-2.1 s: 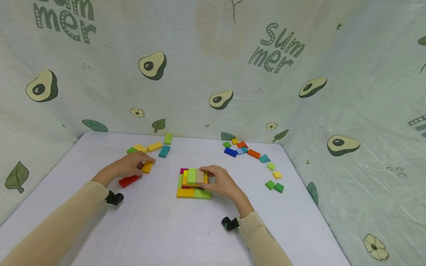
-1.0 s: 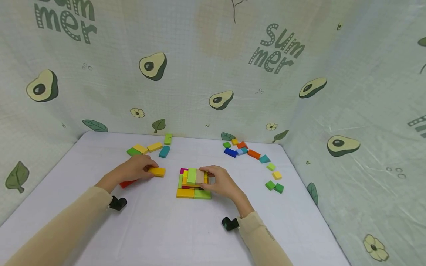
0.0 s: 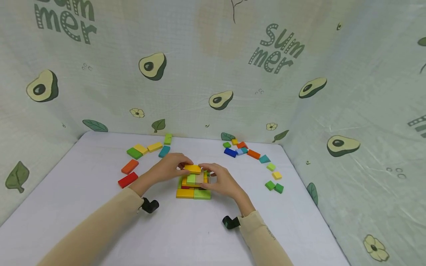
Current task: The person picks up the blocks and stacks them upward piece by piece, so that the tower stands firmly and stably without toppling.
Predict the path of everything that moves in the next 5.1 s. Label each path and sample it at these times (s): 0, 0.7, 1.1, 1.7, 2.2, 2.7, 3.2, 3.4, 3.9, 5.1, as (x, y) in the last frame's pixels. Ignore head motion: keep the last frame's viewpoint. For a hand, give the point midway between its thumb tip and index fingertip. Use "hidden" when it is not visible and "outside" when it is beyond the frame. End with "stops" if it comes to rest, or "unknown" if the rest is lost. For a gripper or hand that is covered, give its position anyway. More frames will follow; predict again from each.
teal rectangular block: (164, 151) (164, 151) (164, 151) (164, 151) (164, 151) (166, 151) (166, 156) (169, 158) (179, 164) (195, 177)
left hand: (191, 172) (193, 172) (194, 172) (187, 165) (168, 151) (165, 152) (164, 157) (166, 159) (177, 168) (192, 180)

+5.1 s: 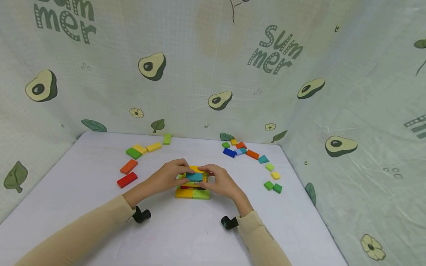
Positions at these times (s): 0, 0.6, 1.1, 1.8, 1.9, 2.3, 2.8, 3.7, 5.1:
orange rectangular block: (128, 167) (128, 167) (128, 167) (128, 167) (128, 167) (130, 165) (132, 164) (184, 166) (196, 168)
left hand: (191, 180) (192, 181) (182, 175) (131, 165) (129, 166) (127, 167) (129, 167) (184, 168) (194, 171)

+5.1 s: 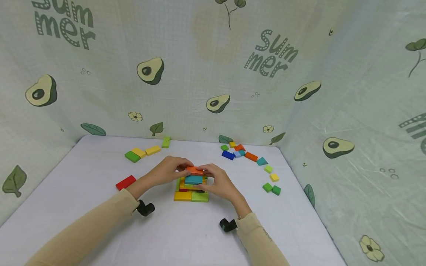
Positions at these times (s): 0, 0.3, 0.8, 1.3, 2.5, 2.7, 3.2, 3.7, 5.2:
red rectangular block: (125, 183) (125, 183) (125, 183) (125, 183) (153, 174) (166, 172) (188, 176) (192, 178) (194, 177)
left hand: (192, 173) (192, 173) (169, 168) (131, 179) (148, 178) (162, 175) (185, 179) (188, 181) (189, 180)

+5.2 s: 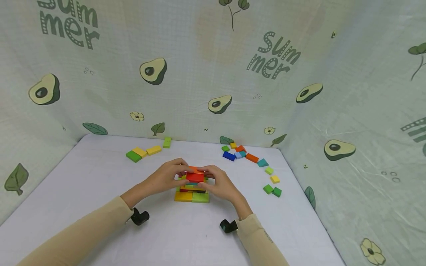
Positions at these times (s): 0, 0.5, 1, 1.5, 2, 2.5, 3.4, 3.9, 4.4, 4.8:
green rectangular block: (134, 156) (134, 156) (134, 156) (133, 159) (136, 166) (154, 165) (185, 166) (192, 169) (194, 169) (196, 169)
left hand: (191, 180) (162, 161) (136, 159) (132, 162) (133, 168) (150, 168) (184, 170) (189, 171) stops

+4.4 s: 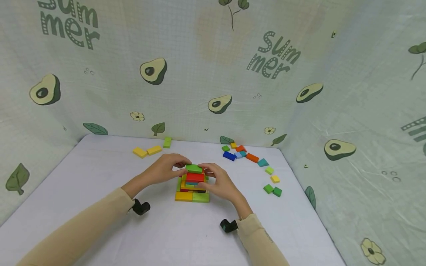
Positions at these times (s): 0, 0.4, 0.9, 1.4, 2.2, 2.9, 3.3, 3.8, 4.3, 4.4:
light yellow rectangular block: (140, 152) (140, 152) (140, 152) (140, 152) (143, 154) (138, 164) (149, 168) (173, 168) (189, 174) (190, 174)
left hand: (189, 171) (191, 170) (192, 171) (176, 158) (140, 157) (137, 166) (149, 171) (173, 172) (188, 178) (190, 178)

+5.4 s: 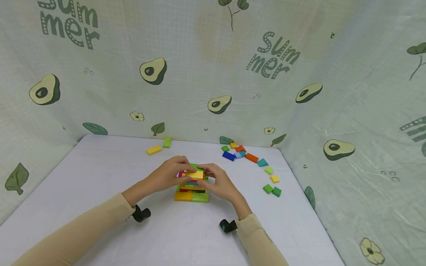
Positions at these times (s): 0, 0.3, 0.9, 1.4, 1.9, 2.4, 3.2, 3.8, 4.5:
light yellow rectangular block: (154, 150) (154, 150) (154, 150) (154, 150) (155, 150) (154, 150) (182, 157) (191, 163) (195, 165)
left hand: (193, 179) (194, 179) (194, 179) (164, 151) (154, 151) (152, 152) (180, 159) (190, 165) (192, 168)

